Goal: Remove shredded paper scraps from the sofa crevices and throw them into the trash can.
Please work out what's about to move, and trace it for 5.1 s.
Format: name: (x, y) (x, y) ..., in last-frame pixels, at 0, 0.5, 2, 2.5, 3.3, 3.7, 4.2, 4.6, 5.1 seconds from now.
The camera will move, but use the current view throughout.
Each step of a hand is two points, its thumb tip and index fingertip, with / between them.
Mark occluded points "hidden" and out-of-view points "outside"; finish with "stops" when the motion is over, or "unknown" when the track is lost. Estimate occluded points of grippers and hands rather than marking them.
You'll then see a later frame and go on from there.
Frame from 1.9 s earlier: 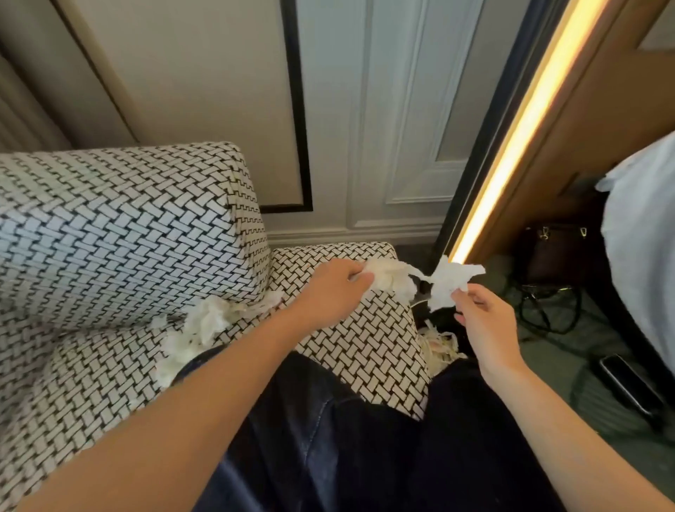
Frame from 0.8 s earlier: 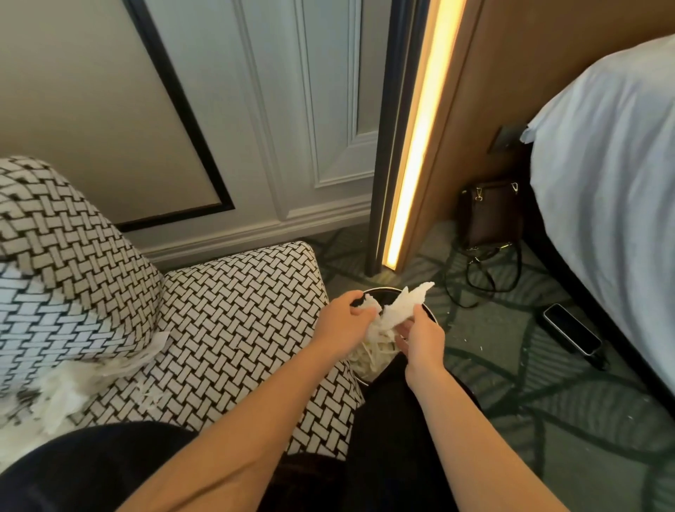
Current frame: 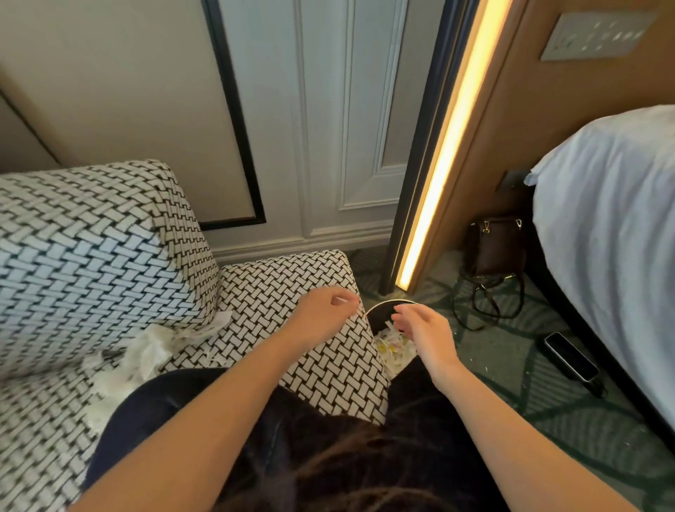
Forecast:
small white printed paper card: hidden hidden (195, 305) (198, 311) (200, 320) (212, 321) (222, 320) (186, 339) (201, 334)
left hand: (359, 300)/(362, 294) (155, 295)/(171, 289) (102, 378)/(93, 348) (93, 354)/(102, 346) (131, 349)/(142, 341) (161, 320)/(166, 317) (164, 365)/(164, 333) (151, 362)/(149, 342) (161, 346)/(144, 336)
right hand: (400, 306)/(392, 307) (242, 289)/(241, 289) (217, 309)/(197, 316) (217, 315)/(199, 322) (220, 319)/(201, 326) (229, 327)/(214, 329) (236, 323)/(230, 325) (203, 335)/(186, 342) (219, 332)/(204, 338)

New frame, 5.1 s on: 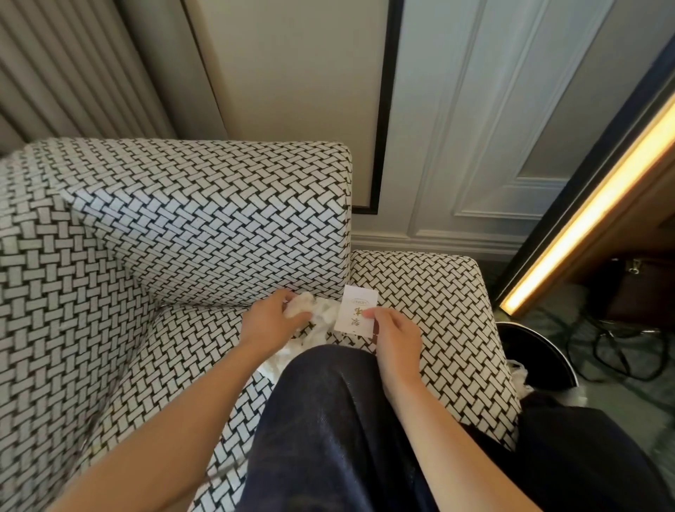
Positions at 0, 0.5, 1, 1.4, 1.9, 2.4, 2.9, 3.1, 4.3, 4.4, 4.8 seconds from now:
small white printed paper card: (356, 310) (381, 310) (506, 345) (579, 348) (590, 352) hidden hidden hidden hidden hidden hidden
crumpled white tissue wad: (310, 311) (328, 299) (445, 300) (537, 307) (549, 359) hidden hidden hidden hidden hidden hidden
curled white paper strip: hidden hidden hidden (337, 323) (337, 323) (337, 323) (337, 323) (337, 323) (318, 314) (317, 309) (306, 298)
left hand: (312, 311)/(296, 298) (329, 307)/(315, 268) (440, 285)/(446, 289) (531, 293)/(529, 297) (548, 326)/(534, 298) (528, 316)/(527, 311) (415, 273)/(419, 269) (332, 265)/(338, 257) (270, 370)/(254, 323) (278, 373)/(251, 325) (268, 363)/(257, 336)
right hand: (371, 313)/(359, 314) (388, 319)/(386, 312) (513, 357)/(513, 345) (591, 360)/(589, 348) (579, 359)/(582, 346) (561, 353)/(551, 344) (462, 308)/(452, 304) (394, 283)/(383, 280) (316, 309)/(326, 329) (316, 299)/(328, 323) (309, 288)/(314, 297)

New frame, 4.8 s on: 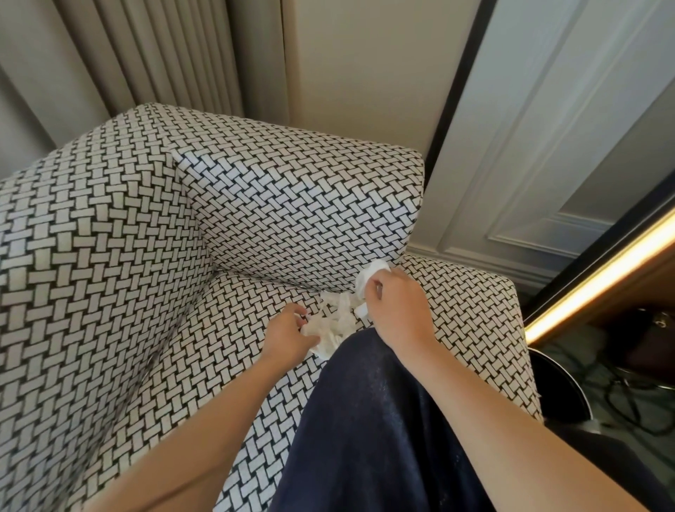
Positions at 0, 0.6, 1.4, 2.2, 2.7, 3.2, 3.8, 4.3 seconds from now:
curled white paper strip: (368, 283) (402, 273) (616, 383) (572, 363) hidden hidden hidden hidden
small white tissue scrap: (320, 330) (331, 281) (557, 364) (567, 370) hidden hidden hidden hidden
clump of white tissue shreds: hidden (335, 310) (335, 310) (335, 310) (335, 310) (335, 310) (328, 327) (324, 331)
left hand: (316, 337)/(307, 312) (321, 274)/(312, 263) (550, 361)/(539, 348) (567, 351)/(566, 336) (558, 349)/(560, 344) (495, 302)/(488, 299) (295, 301)/(302, 299) (285, 337)/(290, 325)
right hand: (374, 274)/(373, 284) (392, 287)/(392, 277) (604, 391)/(601, 377) (583, 364)/(579, 361) (579, 367)/(573, 358) (495, 296)/(480, 290) (326, 323)/(326, 327) (329, 324)/(339, 320)

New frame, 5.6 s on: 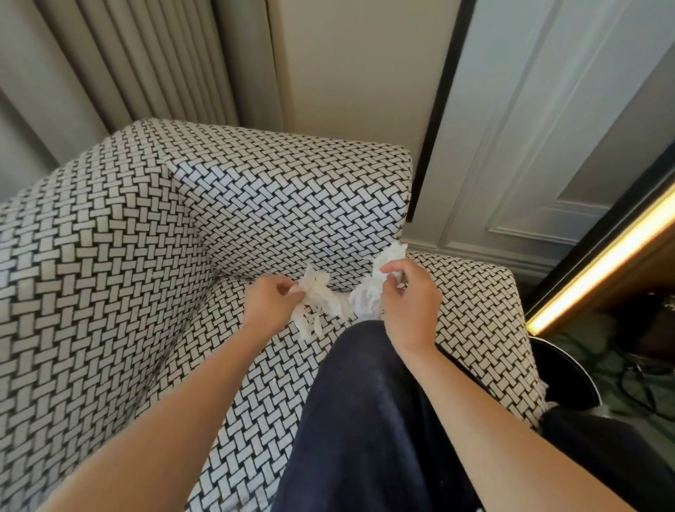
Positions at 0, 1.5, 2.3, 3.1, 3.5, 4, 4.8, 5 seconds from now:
clump of white tissue shreds: (378, 283) (598, 368) (570, 380) hidden hidden hidden hidden hidden
ragged white tissue shreds: (316, 298) (571, 369) hidden hidden hidden hidden hidden hidden
bunch of thin white paper shreds: hidden (346, 300) (346, 300) (346, 300) (346, 300) (342, 299) (344, 313) (343, 320)
left hand: (303, 288)/(301, 287) (568, 341)/(572, 331) (528, 304)/(532, 296) (322, 280)/(321, 260) (342, 319)/(317, 281) (343, 308)/(329, 278) (343, 319)/(345, 298) (342, 303)/(349, 296)
right hand: (393, 277)/(381, 269) (581, 367)/(598, 356) (592, 361)/(581, 347) (400, 274)/(388, 271) (360, 304)/(359, 284) (346, 314)/(354, 288) (347, 324)/(342, 286) (345, 325)/(341, 299)

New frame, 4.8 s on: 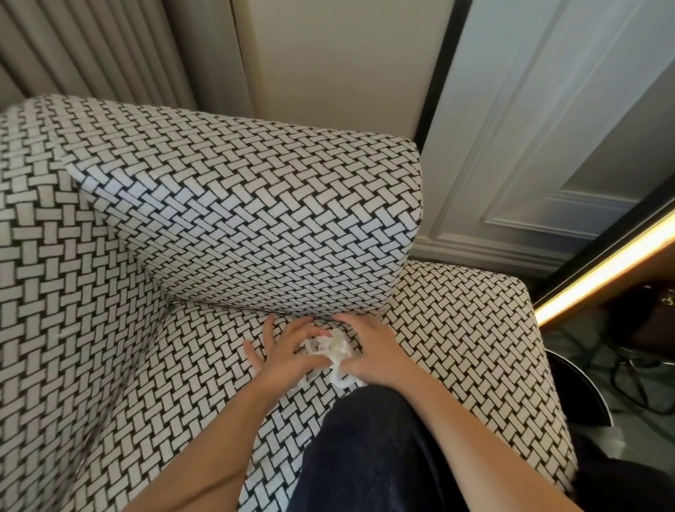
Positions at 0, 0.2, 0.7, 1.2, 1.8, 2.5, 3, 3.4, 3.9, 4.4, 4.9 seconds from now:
bunch of thin white paper shreds: (333, 350) (333, 360) (344, 345) (352, 339) (352, 336) (413, 323) (572, 366) (561, 389) (550, 400) stops
tiny white paper shred: hidden hidden (304, 357) (306, 371) (268, 398) (318, 352) (567, 332) hidden hidden hidden hidden
left hand: (333, 360)/(335, 333) (331, 343)/(340, 333) (318, 371)/(304, 330) (300, 372)/(304, 368) (263, 428)/(261, 415) (309, 344)/(313, 344) (548, 334)/(559, 330) (591, 349)/(591, 342) (471, 319)/(488, 311) (370, 327)/(382, 322) (365, 329)/(374, 324)
right hand: (339, 367)/(330, 315) (336, 368)/(329, 330) (352, 342)/(352, 330) (361, 339)/(361, 324) (360, 342)/(361, 332) (433, 332)/(434, 320) (618, 364)/(628, 365) (634, 384)/(635, 375) (510, 362)/(496, 338) (424, 406)/(386, 364) (443, 388)/(395, 355)

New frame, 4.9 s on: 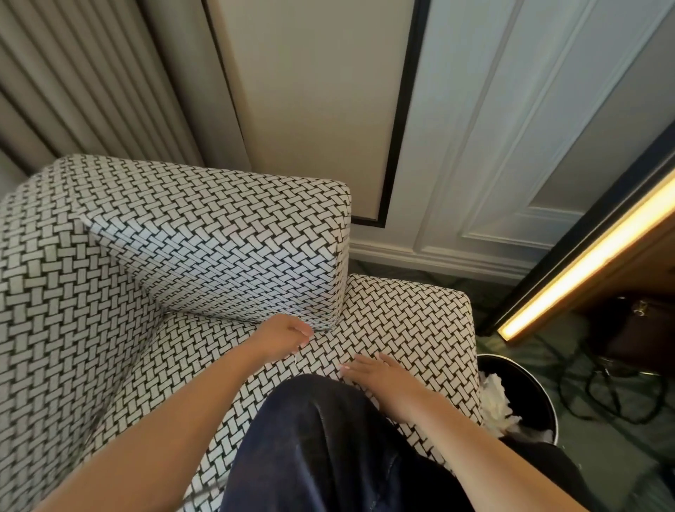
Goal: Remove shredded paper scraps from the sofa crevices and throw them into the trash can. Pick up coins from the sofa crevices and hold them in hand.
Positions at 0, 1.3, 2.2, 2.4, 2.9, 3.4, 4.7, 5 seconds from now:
left hand: (306, 336)/(316, 332) (458, 343)/(462, 336) outside outside outside/(122, 435) outside/(128, 440) stops
right hand: (376, 387)/(338, 359) (504, 344)/(490, 318) outside outside (103, 449)/(94, 434) (68, 452)/(70, 441) (97, 440)/(79, 416) (90, 442)/(80, 416)

